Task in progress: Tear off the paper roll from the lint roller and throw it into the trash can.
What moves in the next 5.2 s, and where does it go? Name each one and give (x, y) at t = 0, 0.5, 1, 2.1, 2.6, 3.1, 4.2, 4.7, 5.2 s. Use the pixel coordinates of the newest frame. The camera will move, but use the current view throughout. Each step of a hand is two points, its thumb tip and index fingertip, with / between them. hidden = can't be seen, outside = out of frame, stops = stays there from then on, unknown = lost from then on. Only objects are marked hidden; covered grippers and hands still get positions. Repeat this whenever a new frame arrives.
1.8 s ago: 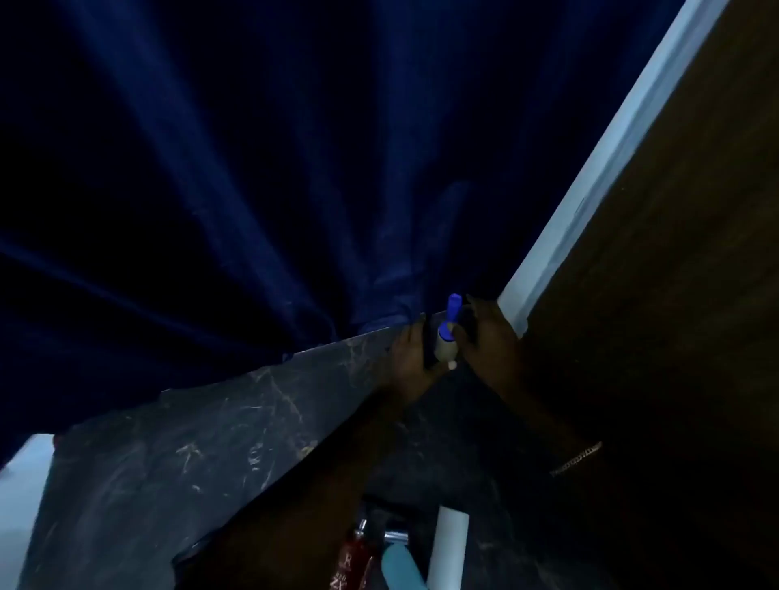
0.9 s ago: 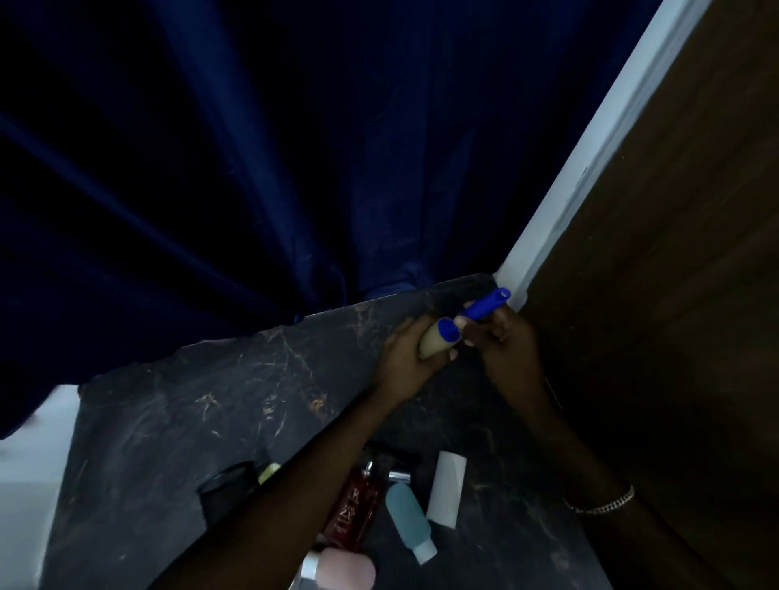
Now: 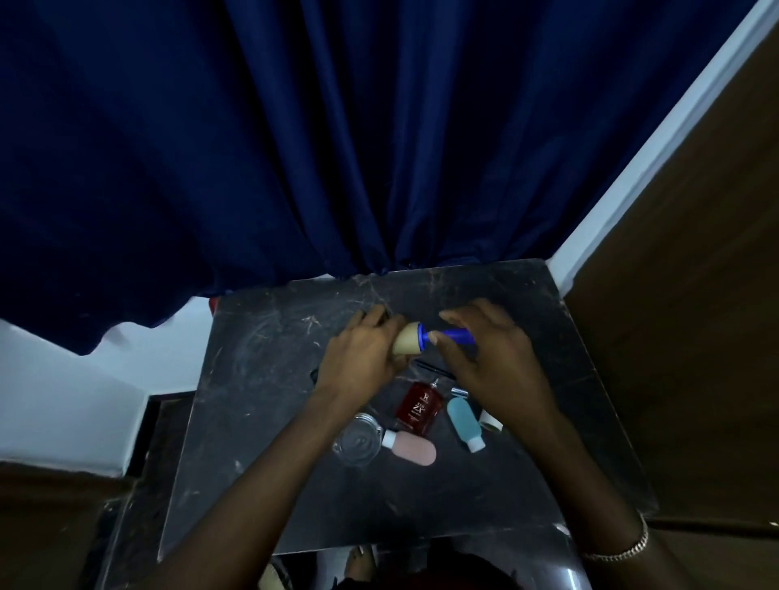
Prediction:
blue lint roller handle: (426, 337) (390, 379) (357, 388) (251, 396) (118, 509) outside outside outside (205, 490)
beige paper roll: (403, 339) (366, 378) (331, 390) (118, 450) outside outside hidden hidden hidden
left hand: (406, 357)/(406, 316) (366, 400)/(367, 355) (324, 412)/(319, 370) (127, 468)/(123, 445) outside outside outside outside (145, 553)/(98, 525)
right hand: (439, 336)/(444, 314) (370, 402)/(387, 374) (359, 397)/(375, 388) (261, 413)/(249, 426) (126, 525)/(118, 539) outside outside outside (207, 509)/(208, 516)

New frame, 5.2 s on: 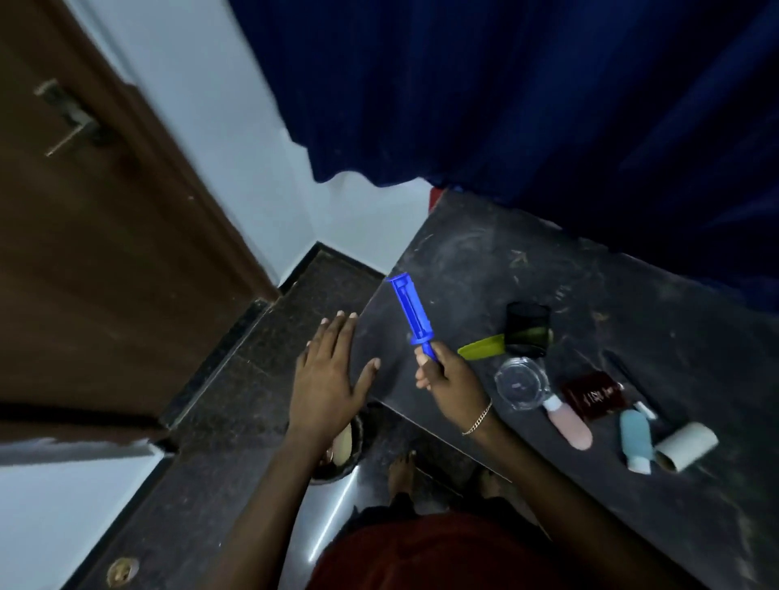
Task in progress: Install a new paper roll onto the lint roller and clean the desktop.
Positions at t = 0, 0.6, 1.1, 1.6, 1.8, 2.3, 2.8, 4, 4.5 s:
blue lint roller handle: (424, 341) (672, 406) outside outside outside outside outside (754, 441) (759, 404)
white paper roll: (685, 446) (685, 446) (685, 446) (693, 443) (710, 457) (732, 410) (700, 377) (716, 405) (749, 374)
left hand: (375, 357)/(349, 315) (622, 380)/(621, 328) (741, 462)/(728, 412) (708, 464)/(709, 419) (732, 480)/(722, 426) (748, 432)/(764, 401) (735, 388)/(747, 372) outside/(777, 373) (728, 345)/(697, 300)
right hand: (421, 356)/(416, 361) (659, 425)/(653, 412) outside outside/(778, 512) outside outside outside (763, 457)/(755, 462) (762, 414)/(740, 420)

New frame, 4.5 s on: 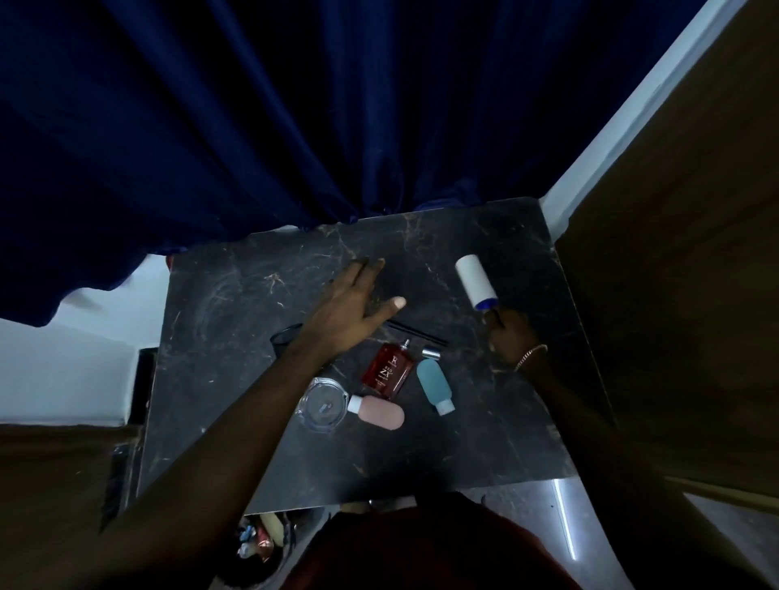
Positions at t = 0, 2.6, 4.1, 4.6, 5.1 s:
blue lint roller handle: (487, 304) (450, 261) hidden (409, 293) (489, 264)
white paper roll: (475, 280) (440, 239) hidden (395, 274) (484, 242)
left hand: (400, 298)/(380, 260) (356, 293)/(340, 274) (350, 302)/(325, 260) (357, 304)/(331, 261) (396, 304)/(373, 263)
right hand: (489, 313)/(486, 323) (456, 276)/(465, 270) unknown

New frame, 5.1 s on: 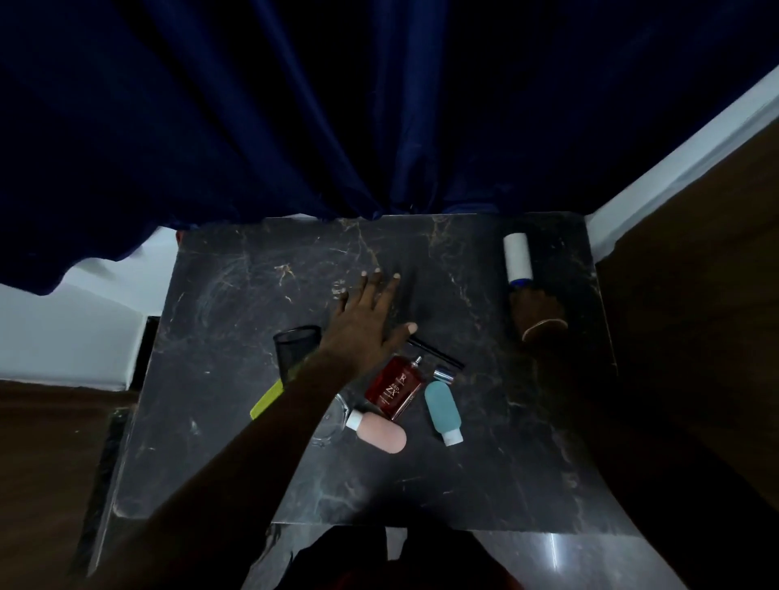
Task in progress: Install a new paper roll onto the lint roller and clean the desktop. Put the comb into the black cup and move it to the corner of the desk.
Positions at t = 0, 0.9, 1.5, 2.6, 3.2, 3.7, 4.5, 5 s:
blue lint roller handle: (521, 283) (442, 287) (514, 227) (529, 217) stops
white paper roll: (517, 258) (430, 270) (503, 243) (517, 238) stops
left hand: (413, 322)/(392, 271) (419, 292)/(436, 256) (508, 250)/(506, 229) (530, 251)/(509, 201) (477, 272)/(465, 223) (362, 341)/(339, 287) (279, 364)/(263, 365) (277, 350)/(271, 351)
right hand: (516, 298)/(526, 301) (444, 290)/(452, 303) (552, 206)/(532, 205) (532, 200)/(545, 189) (525, 241)/(576, 196) (427, 315)/(459, 261) (302, 366)/(324, 356) (282, 352)/(301, 345)

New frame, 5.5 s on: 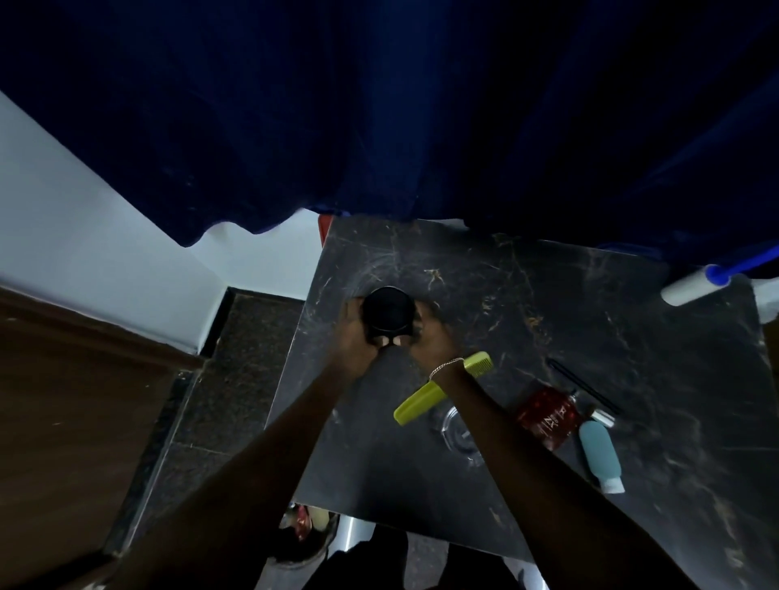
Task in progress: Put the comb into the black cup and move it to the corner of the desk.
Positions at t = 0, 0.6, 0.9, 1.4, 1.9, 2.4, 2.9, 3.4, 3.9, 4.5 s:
thin dark comb: (585, 387) (585, 387) (585, 387) (576, 380) (584, 375) (591, 329) (534, 315) (446, 273) (407, 297) (404, 296)
left hand: (379, 346)/(365, 310) (393, 358)/(360, 337) (486, 378)/(467, 375) (559, 372)/(571, 353) (563, 370)/(571, 364) (595, 347)/(592, 330) (528, 332)/(538, 327) (400, 325)/(390, 314) (406, 349)/(362, 301) (402, 343)/(370, 299)
right hand: (401, 343)/(409, 304) (418, 352)/(436, 304) (514, 374)/(521, 346) (613, 393)/(610, 385) (611, 394)/(608, 386) (597, 370)/(605, 370) (546, 312)/(545, 303) (468, 252)/(470, 246) (403, 290)/(409, 285) (397, 298)/(405, 288)

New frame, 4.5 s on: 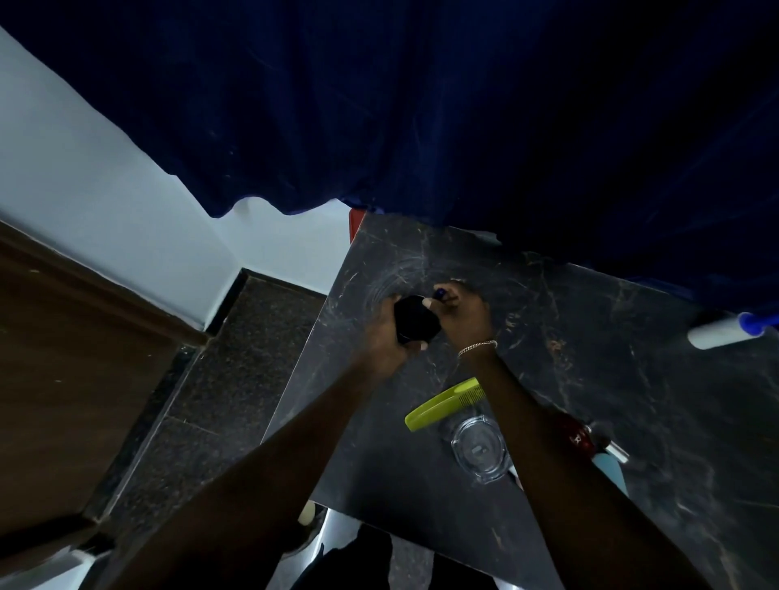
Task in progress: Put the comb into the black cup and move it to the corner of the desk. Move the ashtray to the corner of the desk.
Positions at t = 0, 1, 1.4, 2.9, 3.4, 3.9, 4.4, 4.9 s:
black mesh cup: (416, 320) (397, 250) (390, 233) stops
thin dark comb: (433, 302) (401, 225) (395, 212) stops
clear glass ashtray: (481, 448) (481, 448) (481, 448) (481, 448) (482, 446) (479, 445) (444, 419) (383, 340)
left hand: (425, 348)/(397, 300) (396, 276)/(382, 234) (386, 259)/(377, 214) (460, 437)/(457, 393) (468, 445)/(462, 425) (461, 441)/(459, 430) (424, 426)/(427, 416) (363, 349)/(358, 340)
right hand: (426, 302)/(435, 293) (400, 278)/(409, 243) (396, 260)/(402, 230) (504, 449)/(517, 418) (501, 479)/(518, 451) (497, 476)/(515, 445) (470, 440)/(476, 418) (403, 346)/(410, 335)

